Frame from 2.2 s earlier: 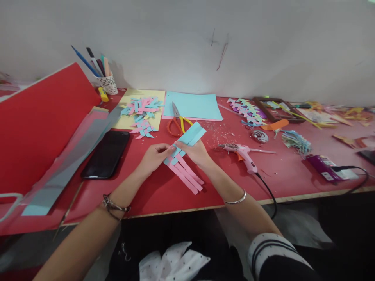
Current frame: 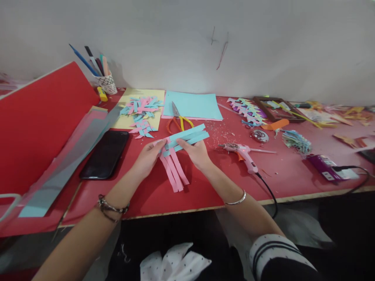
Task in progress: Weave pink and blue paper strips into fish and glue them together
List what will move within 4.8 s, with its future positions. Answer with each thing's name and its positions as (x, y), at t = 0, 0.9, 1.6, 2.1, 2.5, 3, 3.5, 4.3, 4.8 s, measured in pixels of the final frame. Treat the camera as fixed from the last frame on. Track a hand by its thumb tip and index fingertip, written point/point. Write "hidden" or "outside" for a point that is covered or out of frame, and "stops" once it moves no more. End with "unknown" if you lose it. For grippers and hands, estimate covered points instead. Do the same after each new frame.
left hand: (169, 140)/(168, 145) (173, 144)/(171, 144) (172, 143)/(171, 145) (172, 143)/(170, 145) (171, 142)/(169, 145) (173, 143)/(171, 147) (174, 144)/(170, 152) (169, 143)/(169, 137) (164, 139)/(167, 134)

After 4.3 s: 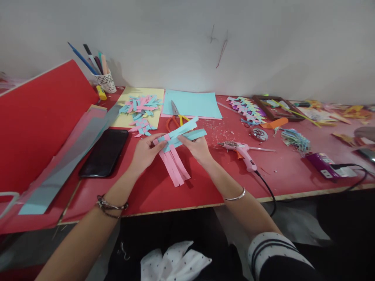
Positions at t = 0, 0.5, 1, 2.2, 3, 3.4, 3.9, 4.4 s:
pink and blue woven paper strips: (172, 145) (172, 143) (175, 146) (172, 166) stops
left hand: (168, 141)/(168, 135) (163, 137)/(166, 132) (168, 140)/(170, 142) (166, 175)/(169, 167) (164, 176)/(169, 164) (164, 177)/(166, 162) stops
right hand: (176, 136)/(181, 139) (178, 137)/(179, 139) (178, 138)/(176, 140) (174, 164)/(167, 162) (171, 157)/(170, 158) (172, 148)/(167, 146) (177, 160)/(165, 163) (177, 161)/(165, 160)

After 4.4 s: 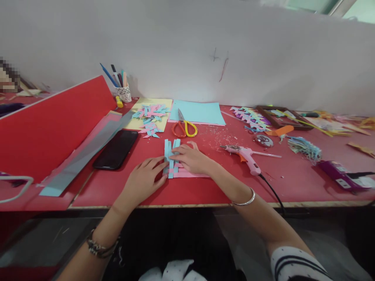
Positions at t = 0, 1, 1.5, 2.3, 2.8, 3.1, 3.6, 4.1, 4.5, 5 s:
pink hot glue gun: (246, 154) (246, 154) (246, 154) (246, 154) (243, 152) (243, 154) (208, 150) (196, 154) (198, 153) (205, 150)
left hand: (165, 173)/(167, 163) (164, 172)/(169, 165) (161, 163)/(169, 159) (175, 161)/(171, 168) (169, 162)/(169, 173) (165, 164)/(167, 167) (158, 163)/(164, 169) stops
right hand: (180, 161)/(169, 160) (178, 159)/(176, 160) (185, 164)/(186, 165) (189, 144)/(188, 142) (242, 157)/(246, 161) (238, 162)/(244, 160) (207, 162)/(212, 151) (200, 166)/(201, 157) (204, 161)/(202, 155) (212, 157)/(210, 153)

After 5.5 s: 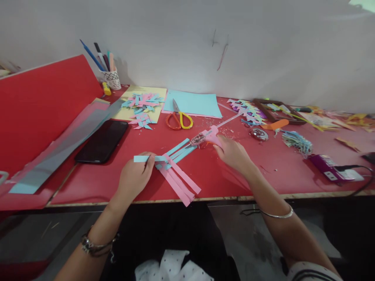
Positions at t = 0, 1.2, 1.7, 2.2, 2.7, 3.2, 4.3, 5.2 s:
pink and blue woven paper strips: (172, 165) (171, 165) (171, 165) (172, 165) (173, 164) (172, 164) (180, 125) (171, 159)
pink hot glue gun: (210, 137) (229, 137) (229, 137) (229, 137) (229, 137) (229, 137) (229, 137) (233, 137)
left hand: (153, 155)/(156, 162) (155, 155)/(159, 161) (163, 166)/(162, 160) (162, 166)/(163, 160) (163, 165)/(163, 160) (162, 164)/(161, 157) (158, 121)/(160, 124) (170, 144)/(170, 138)
right hand: (216, 145)/(214, 142) (189, 152)/(189, 137) (179, 143)/(175, 136) (190, 142)/(186, 143) (182, 149)/(178, 150) (193, 147)/(190, 150) (229, 118)/(218, 121) (232, 149)/(232, 148)

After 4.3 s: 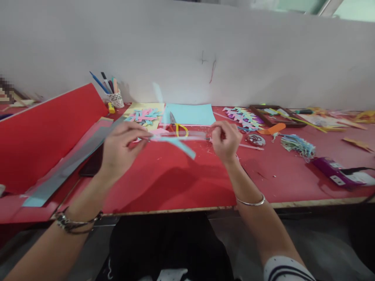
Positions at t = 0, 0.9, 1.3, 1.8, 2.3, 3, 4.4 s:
pink and blue woven paper strips: (170, 137) (167, 169) (167, 169) (168, 168) (165, 165) stops
pink hot glue gun: (214, 139) (226, 144) (222, 133) (212, 121) (199, 126) (182, 137) (179, 144)
left hand: (147, 136)/(151, 137) (165, 155)/(166, 148) (170, 154)/(173, 144) (173, 146)/(174, 145) (150, 167)/(149, 172) (147, 176)/(151, 183) (147, 177)/(155, 180)
right hand: (216, 128)/(207, 131) (227, 156)/(228, 155) (228, 138)/(226, 142) (217, 130)/(216, 132) (204, 137)/(204, 136) (185, 148)/(191, 138) (187, 153)/(186, 145)

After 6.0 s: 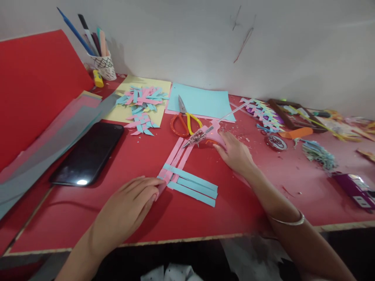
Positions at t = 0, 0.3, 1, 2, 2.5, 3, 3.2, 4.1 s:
pink and blue woven paper strips: (176, 173) (177, 173) (180, 176) (179, 176) (179, 176) (180, 180) (180, 185) (184, 189)
pink hot glue gun: (210, 134) (213, 132) (245, 132) (249, 136) stops
left hand: (154, 194)/(161, 192) (154, 194)/(155, 201) (166, 145)/(166, 133) (157, 176)/(168, 171) (159, 176)/(167, 173) (162, 184)/(165, 179) (165, 195)/(165, 192) (175, 173)/(171, 182)
right hand: (215, 144)/(214, 134) (216, 142)/(217, 132) (239, 138)/(241, 138) (188, 165)/(171, 167) (196, 158)/(176, 159) (195, 164)/(189, 153) (194, 188)/(188, 168) (232, 151)/(228, 143)

